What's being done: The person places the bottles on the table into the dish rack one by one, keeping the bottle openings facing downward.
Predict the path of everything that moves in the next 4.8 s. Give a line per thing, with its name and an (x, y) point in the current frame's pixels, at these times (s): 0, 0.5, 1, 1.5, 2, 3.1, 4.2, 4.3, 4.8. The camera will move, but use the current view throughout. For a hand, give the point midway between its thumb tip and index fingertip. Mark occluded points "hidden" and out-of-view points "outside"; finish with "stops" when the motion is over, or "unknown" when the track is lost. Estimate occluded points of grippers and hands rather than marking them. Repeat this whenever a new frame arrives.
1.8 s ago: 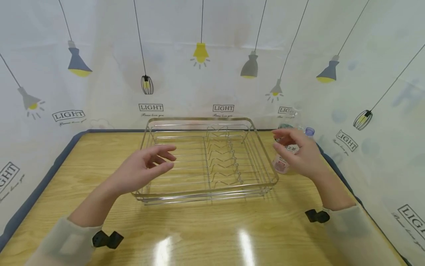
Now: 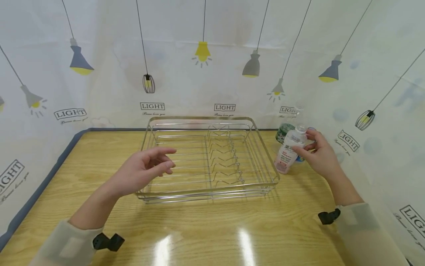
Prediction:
pink and white peach drink bottle: (290, 150) (293, 134) (280, 121) (243, 125) (214, 132) (204, 143) (196, 139) stops
left hand: (177, 157) (178, 157) (178, 156) (185, 150) (193, 137) (197, 134) (182, 136) (182, 137) (179, 139)
right hand: (295, 138) (299, 123) (286, 112) (246, 116) (216, 124) (202, 132) (221, 142) stops

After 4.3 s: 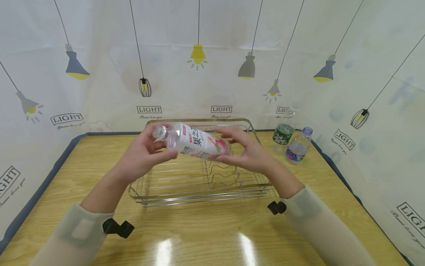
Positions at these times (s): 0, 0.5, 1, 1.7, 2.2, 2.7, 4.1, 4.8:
left hand: (178, 140) (175, 141) (175, 142) (175, 142) (175, 142) (174, 141) (188, 151) (187, 151)

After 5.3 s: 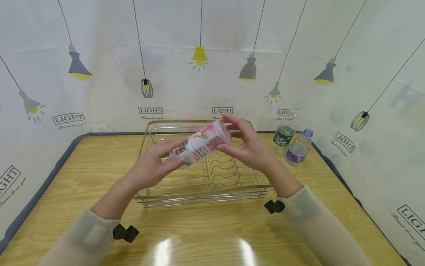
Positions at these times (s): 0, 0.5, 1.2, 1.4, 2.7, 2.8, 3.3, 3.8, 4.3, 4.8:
pink and white peach drink bottle: (197, 146) (191, 135) (192, 136) (192, 137) (195, 138) (195, 138) (197, 135) (198, 132) (194, 121) (180, 100)
left hand: (189, 148) (187, 137) (191, 137) (191, 138) (190, 141) (188, 141) (162, 146) (142, 170) (141, 176) (142, 174)
right hand: (221, 133) (215, 135) (205, 136) (202, 136) (204, 132) (203, 132) (205, 130) (207, 127) (202, 117) (189, 97)

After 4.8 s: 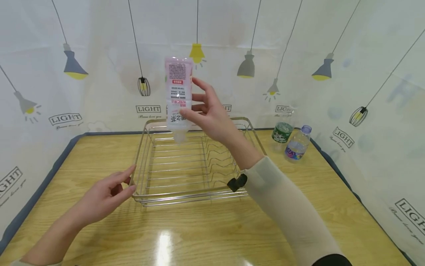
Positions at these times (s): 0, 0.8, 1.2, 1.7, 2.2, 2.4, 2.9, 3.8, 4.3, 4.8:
pink and white peach drink bottle: (179, 98) (162, 92) (164, 98) (158, 112) (160, 120) (160, 124) (159, 127) stops
right hand: (188, 96) (171, 90) (172, 95) (167, 107) (168, 115) (168, 117) (166, 119) (166, 124) stops

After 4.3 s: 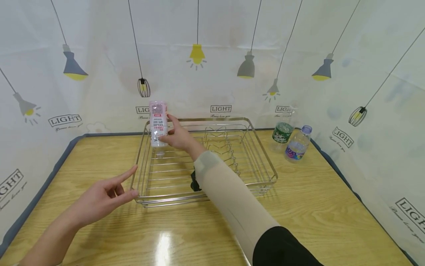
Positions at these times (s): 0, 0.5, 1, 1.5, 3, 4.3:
right hand: (167, 126) (167, 126) (173, 116) (182, 100) (299, 109) (301, 136)

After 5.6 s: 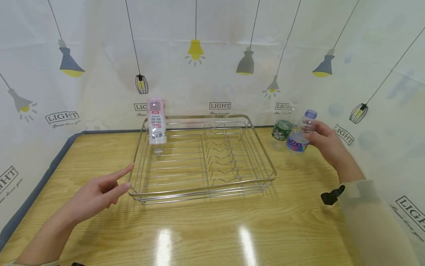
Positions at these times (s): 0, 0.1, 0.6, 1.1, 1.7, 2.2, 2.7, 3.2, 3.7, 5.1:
clear bottle with purple neck and blue label: (301, 133) (299, 130) (280, 122) (256, 125) (232, 135) (216, 142) (208, 147) (204, 150) (202, 149) (198, 149)
left hand: (137, 172) (137, 172) (138, 170) (141, 162) (181, 148) (193, 140) (196, 138) (197, 143) (195, 146) (185, 145)
right hand: (299, 127) (296, 124) (280, 118) (258, 123) (234, 130) (220, 136) (211, 142) (207, 145) (207, 144) (218, 147)

